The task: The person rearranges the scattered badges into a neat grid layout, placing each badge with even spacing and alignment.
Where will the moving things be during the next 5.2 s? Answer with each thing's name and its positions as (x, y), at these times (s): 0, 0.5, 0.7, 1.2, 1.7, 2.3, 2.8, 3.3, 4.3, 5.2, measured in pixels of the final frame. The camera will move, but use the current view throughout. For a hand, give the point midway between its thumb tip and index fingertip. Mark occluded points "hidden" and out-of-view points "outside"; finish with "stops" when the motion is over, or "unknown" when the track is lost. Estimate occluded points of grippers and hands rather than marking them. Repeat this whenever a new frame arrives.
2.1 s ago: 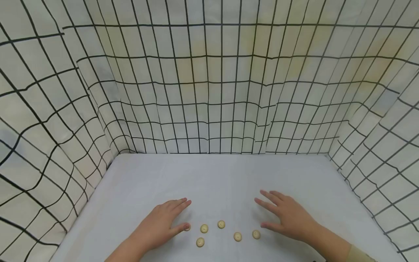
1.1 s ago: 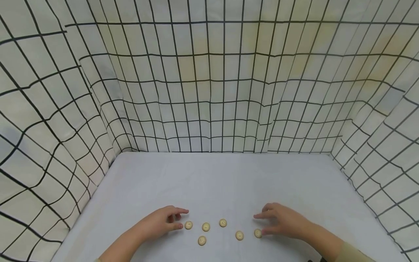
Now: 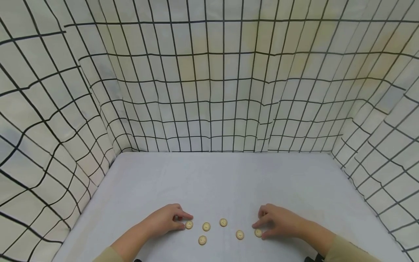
round cream badge: (259, 233) (259, 233) (259, 233) (259, 232) (258, 225) (251, 211) (239, 197) (227, 187) (212, 176) (212, 174)
right hand: (248, 231) (248, 232) (249, 232) (249, 231) (248, 225) (241, 212) (230, 198) (219, 189) (204, 177) (204, 174)

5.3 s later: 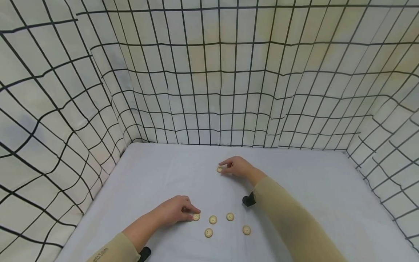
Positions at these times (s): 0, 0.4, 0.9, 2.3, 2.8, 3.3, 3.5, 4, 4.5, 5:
round cream badge: (246, 230) (246, 230) (246, 230) (246, 230) (246, 229) (245, 217) (246, 209) (246, 189) (241, 177) (240, 171)
right hand: (212, 168) (216, 174) (224, 190) (236, 230) (237, 229) (236, 217) (237, 209) (237, 190) (233, 178) (231, 172)

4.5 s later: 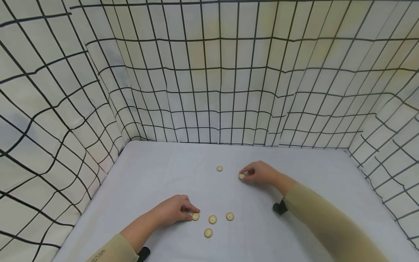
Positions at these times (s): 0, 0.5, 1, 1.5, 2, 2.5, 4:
right hand: (233, 177) (232, 171) (230, 169) (231, 170) (233, 172) (231, 187) (221, 217)

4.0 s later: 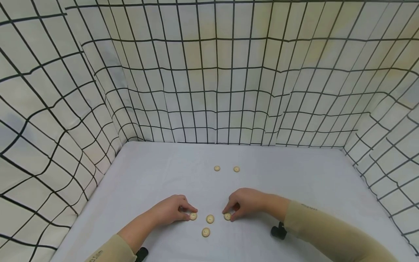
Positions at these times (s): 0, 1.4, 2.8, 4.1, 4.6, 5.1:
round cream badge: (227, 216) (245, 190) (259, 170) stops
right hand: (219, 217) (236, 191) (251, 170) (246, 174) (229, 190) (211, 209)

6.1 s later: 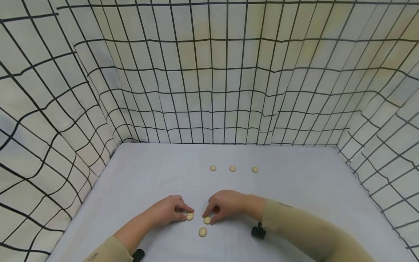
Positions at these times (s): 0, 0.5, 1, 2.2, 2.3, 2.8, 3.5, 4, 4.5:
round cream badge: (207, 220) (207, 220) (208, 216) (252, 190) (255, 188) (259, 182) stops
right hand: (199, 220) (199, 220) (200, 217) (243, 190) (245, 188) (250, 183) (249, 182) (249, 182) (245, 183)

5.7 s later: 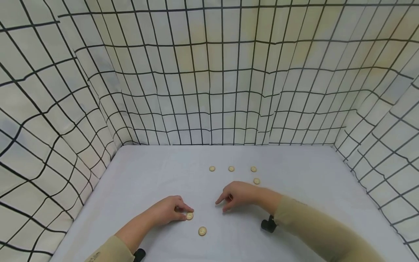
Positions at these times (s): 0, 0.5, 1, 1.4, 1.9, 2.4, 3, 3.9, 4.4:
round cream badge: (202, 231) (202, 231) (202, 231) (202, 231) (203, 230) (211, 217) (224, 195) (232, 181) (232, 181)
right hand: (212, 208) (197, 224) (193, 230) (193, 231) (194, 230) (202, 217) (217, 196) (224, 182) (224, 182)

